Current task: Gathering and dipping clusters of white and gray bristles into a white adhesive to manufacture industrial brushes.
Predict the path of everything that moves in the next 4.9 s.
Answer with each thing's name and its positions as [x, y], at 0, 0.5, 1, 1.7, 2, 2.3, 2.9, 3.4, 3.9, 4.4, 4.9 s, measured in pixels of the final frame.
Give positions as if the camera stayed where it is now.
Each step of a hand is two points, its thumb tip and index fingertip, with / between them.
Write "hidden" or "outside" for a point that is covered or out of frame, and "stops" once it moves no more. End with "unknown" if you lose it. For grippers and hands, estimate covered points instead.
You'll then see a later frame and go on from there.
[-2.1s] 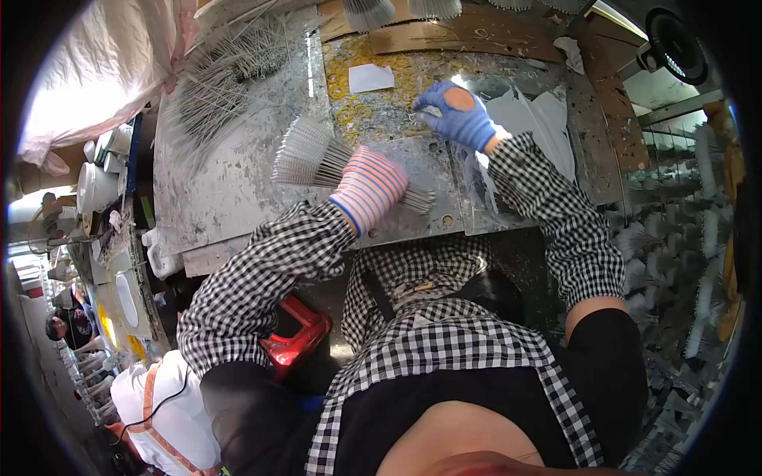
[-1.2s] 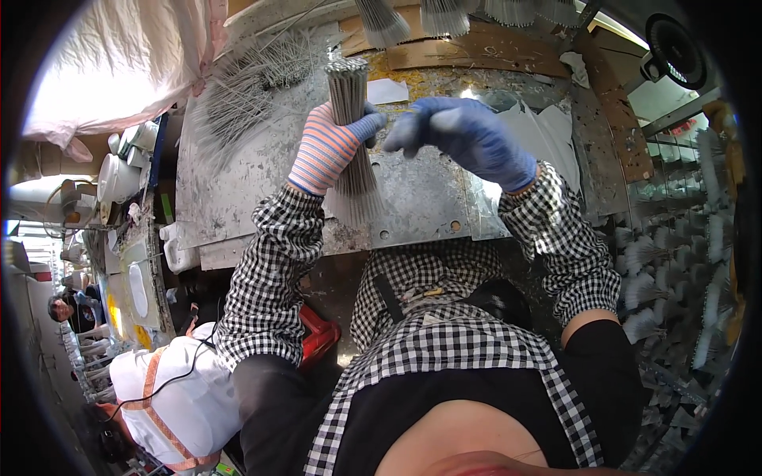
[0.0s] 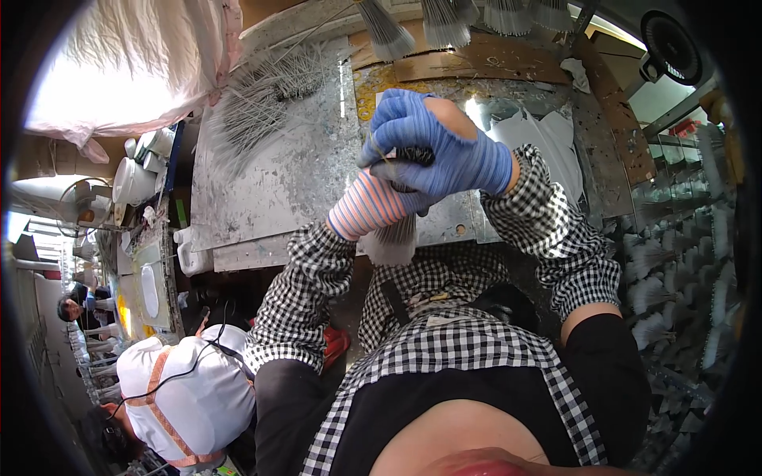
gray bristle bundle with yellow rubber band: [398, 200] [412, 188] [399, 191] [334, 204] [318, 211] [316, 210] [310, 221] [330, 151] [444, 146] [492, 148] [502, 151]
left hand: [432, 198]/[427, 181] [419, 180]/[433, 159] [392, 195]/[406, 177] [316, 215]/[325, 196] [289, 228]/[304, 204] [284, 228]/[303, 201] [280, 228]/[306, 194] [345, 138]/[334, 118] [458, 107]/[451, 100] [521, 100]/[504, 84] [533, 90]/[519, 81]
right hand: [398, 176]/[366, 150] [545, 108]/[535, 82] [494, 173]/[488, 168] [465, 193]/[459, 191] [450, 203]/[447, 201] [450, 203]/[447, 205] [452, 203]/[447, 206] [451, 192]/[445, 185] [466, 183]/[466, 170] [508, 172]/[508, 164] [508, 162]/[515, 151]

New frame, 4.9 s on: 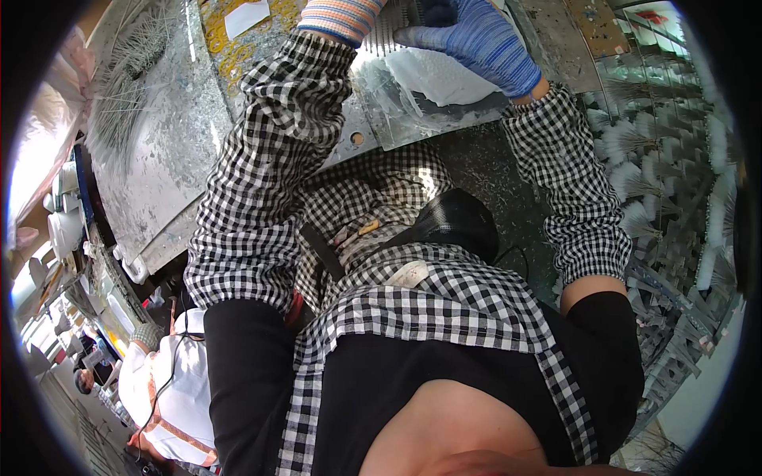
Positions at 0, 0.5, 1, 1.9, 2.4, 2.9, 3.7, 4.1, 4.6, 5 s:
gray bristle bundle with yellow rubber band: [391, 21] [404, 28] [496, 28] outside [317, 108] [148, 79] outside [596, 102] [596, 88] hidden
left hand: outside outside [460, 19]/outside [442, 5]/outside [305, 111]/[321, 83] [133, 62]/[141, 54] [435, 58]/[422, 11] [297, 143]/[294, 115] [196, 173]/[177, 144] [134, 134]/[121, 88]
right hand: [406, 35]/[418, 18] [423, 20]/[433, 6] [437, 40]/[440, 1] [486, 30]/[495, 17] outside [141, 1]/outside outside [567, 65]/[592, 64] [565, 32]/[586, 21] [176, 93]/[181, 70]

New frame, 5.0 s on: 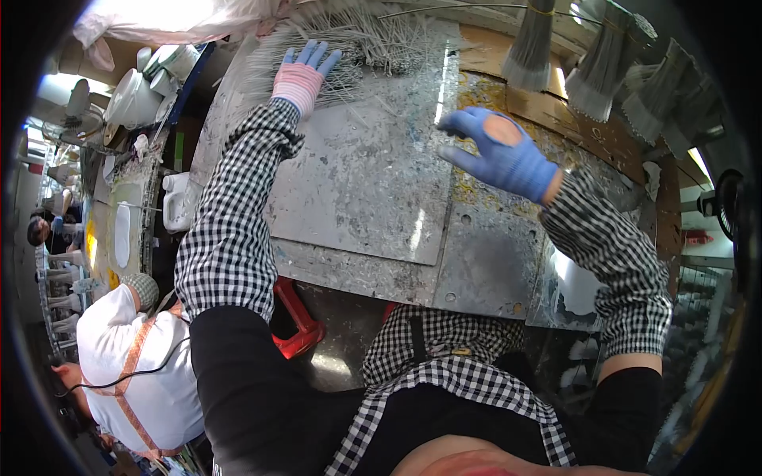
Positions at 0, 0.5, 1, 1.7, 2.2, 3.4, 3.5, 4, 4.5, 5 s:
unbound bunch of gray bristles: [312, 74] [311, 83] [307, 102] [311, 140] [319, 142] [314, 236] [317, 229] [484, 226] [494, 245] [433, 254]
left hand: [305, 100]/[334, 48] [305, 104]/[304, 70] [305, 117]/[302, 79] [324, 177]/[315, 96] [331, 161]/[305, 118] [338, 221]/[334, 211] [333, 225]/[332, 219] [515, 277]/[497, 188] [510, 255]/[507, 210] [506, 259]/[521, 238]
right hand: [446, 150]/[451, 129] [382, 95]/[390, 82] [408, 240]/[423, 257] [350, 138]/[364, 148] [309, 93]/[306, 86] [391, 89]/[381, 91] [384, 95]/[371, 90] [451, 206]/[456, 149] [450, 305]/[425, 226] [434, 364]/[388, 251]

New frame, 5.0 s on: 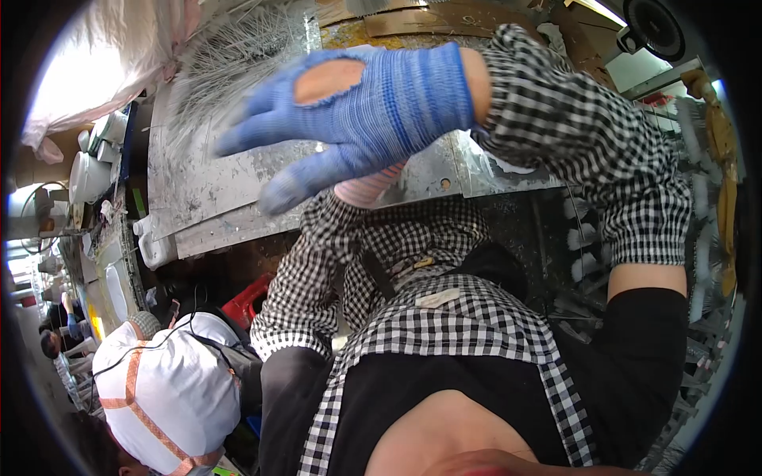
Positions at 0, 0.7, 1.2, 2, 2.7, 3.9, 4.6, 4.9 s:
unbound bunch of gray bristles: [341, 166] [285, 212] [294, 213] [382, 120] [390, 170] [386, 195] [398, 191] [402, 196]
left hand: [416, 141]/[408, 109] [234, 212]/[244, 198] [238, 208]/[248, 194] [401, 135]/[389, 112] [394, 183]/[396, 159] [327, 263]/[326, 258] [420, 238]/[437, 233] [439, 270]/[424, 243]
right hand: [289, 219]/[226, 142] [372, 164]/[366, 153] [346, 201]/[341, 188] [426, 101]/[415, 85] [392, 197]/[391, 137] [475, 220]/[469, 217] [404, 263]/[404, 215] [406, 256]/[402, 230]

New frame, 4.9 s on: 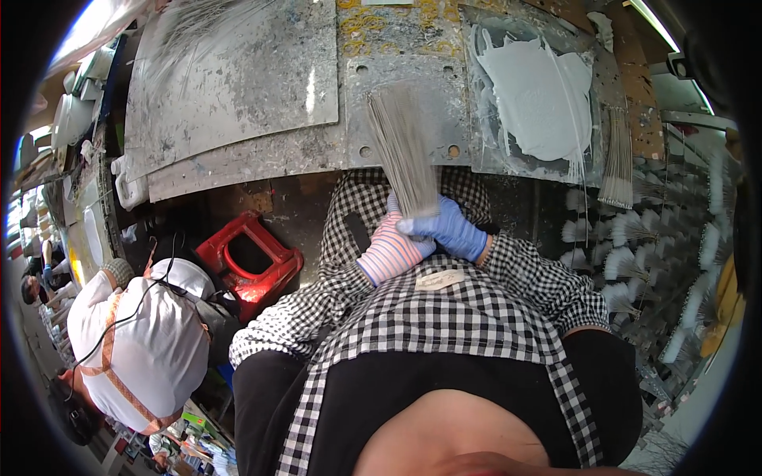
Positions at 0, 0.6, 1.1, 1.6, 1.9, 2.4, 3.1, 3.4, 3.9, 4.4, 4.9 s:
unbound bunch of gray bristles: [405, 155] [379, 185] [409, 90] [403, 71] [399, 59] [391, 35] [400, 143] [430, 251] [402, 154] [409, 143] [403, 204]
left hand: [432, 241]/[419, 208] [398, 218]/[396, 159] [457, 103]/[444, 53] [432, 96]/[424, 55] [427, 92]/[419, 59] [452, 44]/[428, 14] [392, 102]/[400, 83] [404, 165]/[423, 145] [420, 211]/[424, 196] [443, 239]/[435, 191] [431, 202]/[420, 125]
right hand: [400, 225]/[399, 192] [417, 258]/[404, 224] [437, 114]/[421, 46] [283, 187]/[206, 89] [279, 184]/[188, 105] [398, 24]/outside [401, 157]/[408, 96] [393, 223]/[408, 146] [403, 221]/[392, 193] [415, 226]/[407, 182] [415, 265]/[402, 209]

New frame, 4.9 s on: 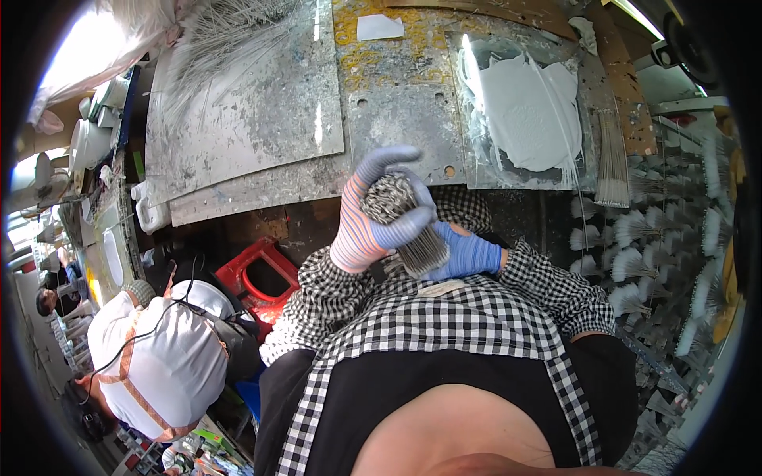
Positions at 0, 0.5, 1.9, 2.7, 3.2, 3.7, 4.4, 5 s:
unbound bunch of gray bristles: [405, 224] [397, 106] hidden hidden hidden hidden hidden [585, 125]
left hand: [424, 218]/[411, 150] [439, 95]/[423, 62] [459, 110]/[493, 93] [579, 113]/[578, 105] [578, 116]/[576, 106] [579, 115]/[577, 104] [582, 119]/[587, 113] [603, 155]/[643, 90]
right hand: [421, 281]/[408, 230] [373, 157]/[392, 100] [402, 144]/[409, 120] [497, 124]/[516, 98] [496, 124]/[514, 100] [493, 121]/[521, 95] [494, 127]/[522, 106] [518, 110]/[541, 87]

